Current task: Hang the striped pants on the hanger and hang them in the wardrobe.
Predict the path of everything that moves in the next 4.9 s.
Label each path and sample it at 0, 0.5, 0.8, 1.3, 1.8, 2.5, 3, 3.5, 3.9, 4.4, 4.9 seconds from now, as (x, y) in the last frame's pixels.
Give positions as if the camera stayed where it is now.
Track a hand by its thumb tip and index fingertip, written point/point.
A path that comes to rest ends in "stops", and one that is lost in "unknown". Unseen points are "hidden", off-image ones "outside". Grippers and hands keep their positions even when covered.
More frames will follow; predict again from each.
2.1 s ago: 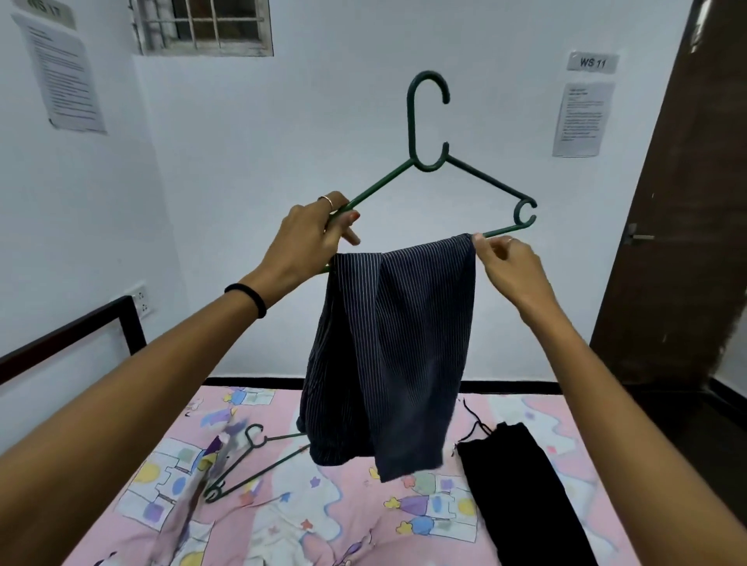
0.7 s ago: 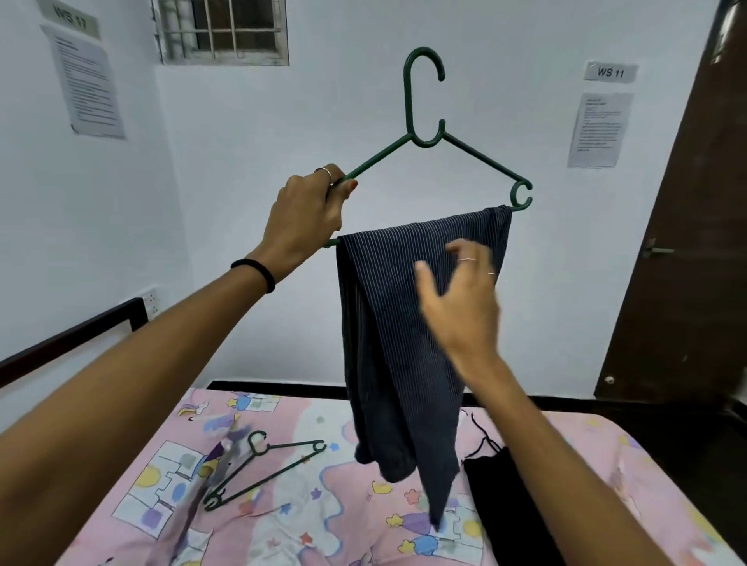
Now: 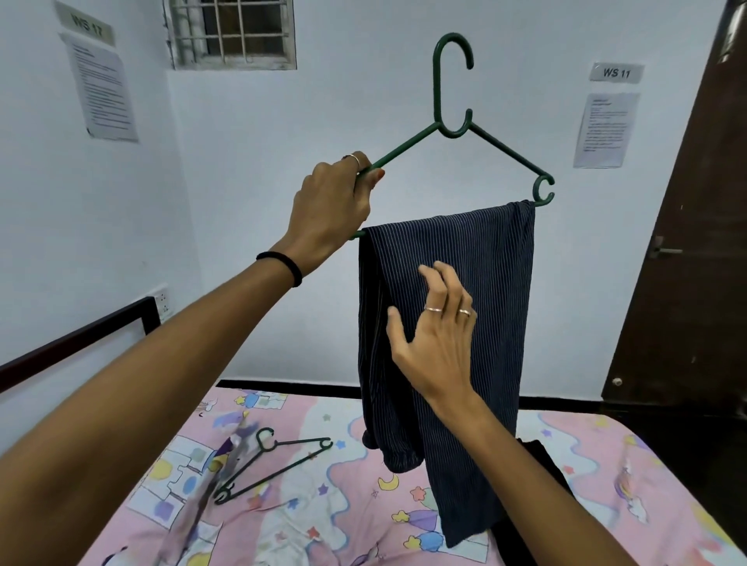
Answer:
navy striped pants: (481, 344) (453, 383) (438, 380) (436, 378) (400, 375) outside hidden hidden hidden hidden hidden
green plastic hanger: (453, 135) (458, 140) (477, 159) (471, 144) (465, 151) (552, 175) hidden hidden hidden hidden hidden
left hand: (375, 167)/(366, 184) (384, 175)/(373, 193) (399, 185)/(388, 198) (388, 176)/(376, 190) (366, 178)/(352, 187) (347, 246)/(348, 264) unknown
right hand: (390, 311)/(421, 268) (433, 285)/(435, 251) (439, 219)/(433, 211) (393, 249)/(390, 230) (515, 251)/(508, 274) (735, 309)/outside unknown

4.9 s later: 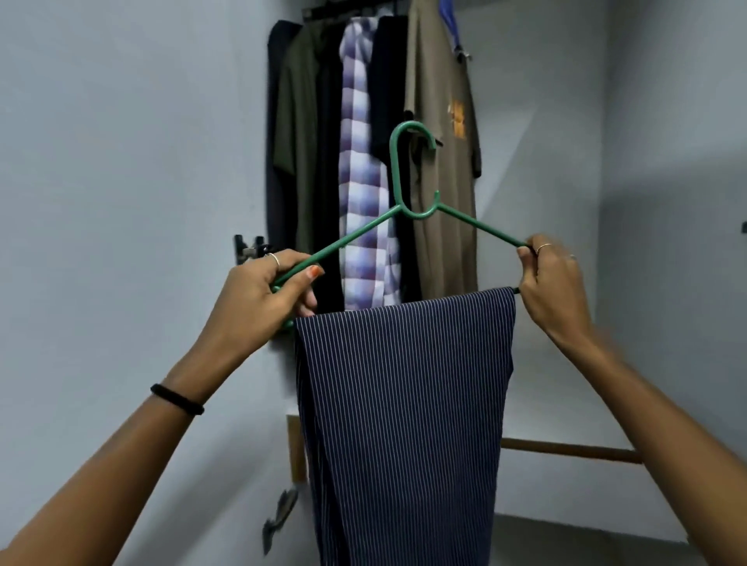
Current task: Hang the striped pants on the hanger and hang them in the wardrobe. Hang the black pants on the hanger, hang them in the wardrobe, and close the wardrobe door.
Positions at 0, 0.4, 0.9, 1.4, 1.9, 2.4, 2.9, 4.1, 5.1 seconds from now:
navy striped pants: (406, 429) (451, 307) (500, 204) (455, 171) (442, 176) (471, 195) hidden hidden hidden
green plastic hanger: (418, 216) (472, 128) (510, 48) (480, 24) (470, 39) (484, 67) hidden hidden hidden
left hand: (314, 271)/(325, 273) (403, 148)/(408, 142) (469, 40)/(469, 33) (452, 10)/(454, 2) (445, 21)/(440, 10) (452, 82)/(447, 55) (261, 186)/(252, 139) unknown
right hand: (524, 247)/(521, 256) (545, 177)/(549, 163) (526, 167)/(532, 155) (511, 181)/(511, 175) (500, 191)/(498, 187) (473, 164)/(476, 163) (285, 185)/(280, 165) unknown

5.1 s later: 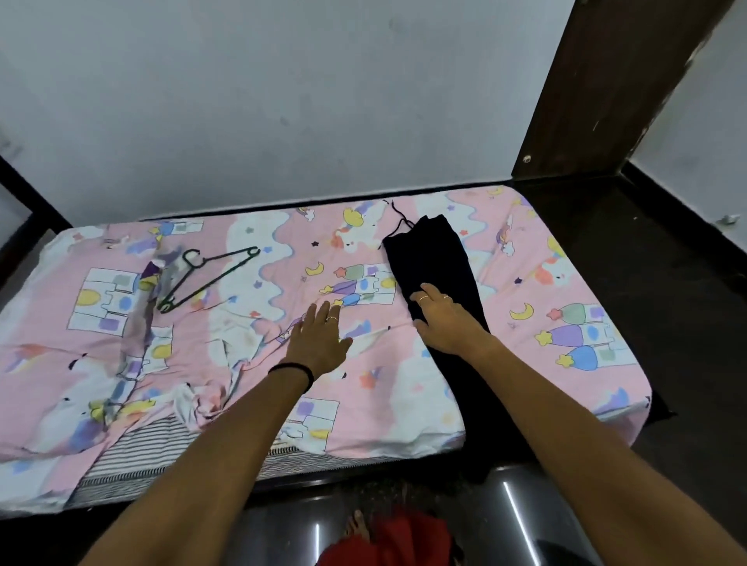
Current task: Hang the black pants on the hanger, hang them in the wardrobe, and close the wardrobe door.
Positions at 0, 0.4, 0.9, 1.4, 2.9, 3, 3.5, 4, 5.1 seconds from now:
black drawstring pants: (458, 301) (458, 301) (458, 301) (442, 281) (464, 195) (465, 160) (410, 4) outside outside
left hand: (349, 334)/(334, 301) (356, 285)/(343, 263) (361, 285)/(350, 275) (353, 310)/(339, 300) (374, 187)/(371, 179) (351, 142)/(349, 129) outside unknown
right hand: (416, 320)/(415, 293) (413, 281)/(410, 267) (401, 263)/(397, 254) (381, 255)/(389, 239) outside outside outside unknown

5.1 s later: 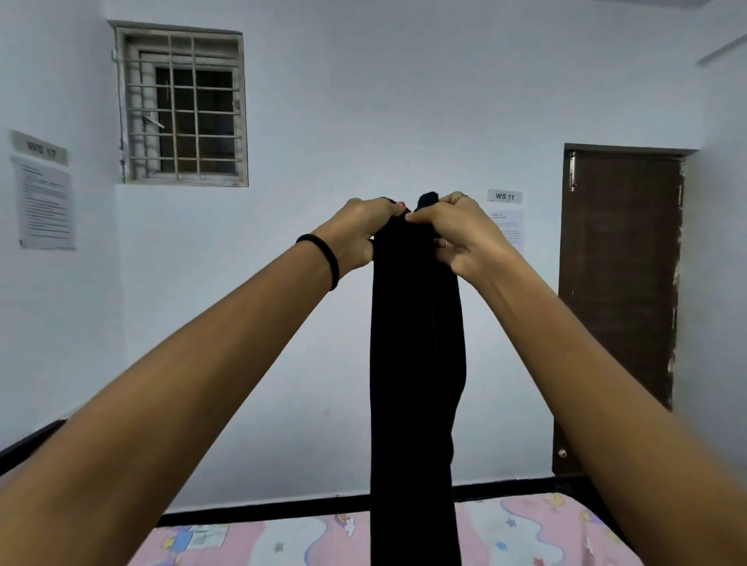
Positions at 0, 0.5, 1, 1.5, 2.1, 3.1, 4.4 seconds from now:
black drawstring pants: (416, 385) (386, 396) (342, 406) (303, 424) (312, 427) (314, 513) outside
left hand: (401, 208)/(407, 214) (406, 209)/(403, 212) (331, 194)/(319, 208) (311, 173)/(287, 177) (298, 156)/(271, 171) (268, 324)/(250, 327) outside
right hand: (410, 219)/(429, 208) (376, 222)/(380, 210) (355, 249)/(342, 235) (255, 503)/(310, 454) (278, 518)/(293, 507) (332, 523)/(330, 502) outside

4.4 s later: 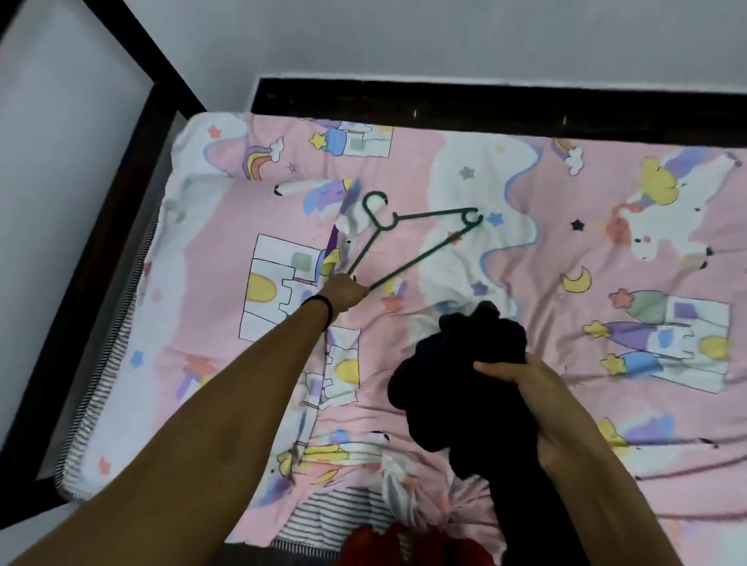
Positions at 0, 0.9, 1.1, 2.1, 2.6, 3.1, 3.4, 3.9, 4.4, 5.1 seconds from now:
black drawstring pants: (479, 408) (479, 375) (497, 405) (691, 524) outside hidden hidden hidden hidden hidden
green plastic hanger: (389, 226) (390, 242) (393, 249) outside hidden hidden hidden hidden hidden hidden
left hand: (370, 296)/(352, 300) (372, 294)/(355, 282) (369, 308)/(366, 303) (668, 293)/(661, 287) unknown
right hand: (470, 362)/(462, 352) (478, 416)/(486, 372) (495, 424)/(500, 408) (697, 412)/(607, 290) unknown

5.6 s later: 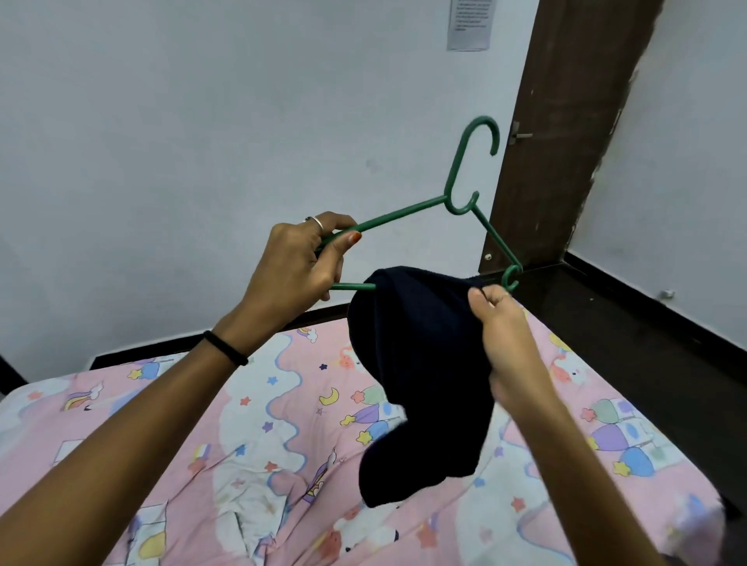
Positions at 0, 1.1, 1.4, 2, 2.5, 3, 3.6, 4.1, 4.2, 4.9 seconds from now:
black drawstring pants: (426, 368) (415, 372) (457, 416) (624, 529) hidden hidden hidden hidden hidden hidden
green plastic hanger: (460, 211) (520, 168) (554, 158) outside hidden hidden hidden hidden hidden hidden
left hand: (349, 231)/(356, 230) (365, 209)/(377, 212) (368, 199)/(388, 206) (648, 212)/(678, 228) unknown
right hand: (461, 292)/(459, 302) (571, 232)/(555, 259) (610, 237)/(609, 216) outside unknown

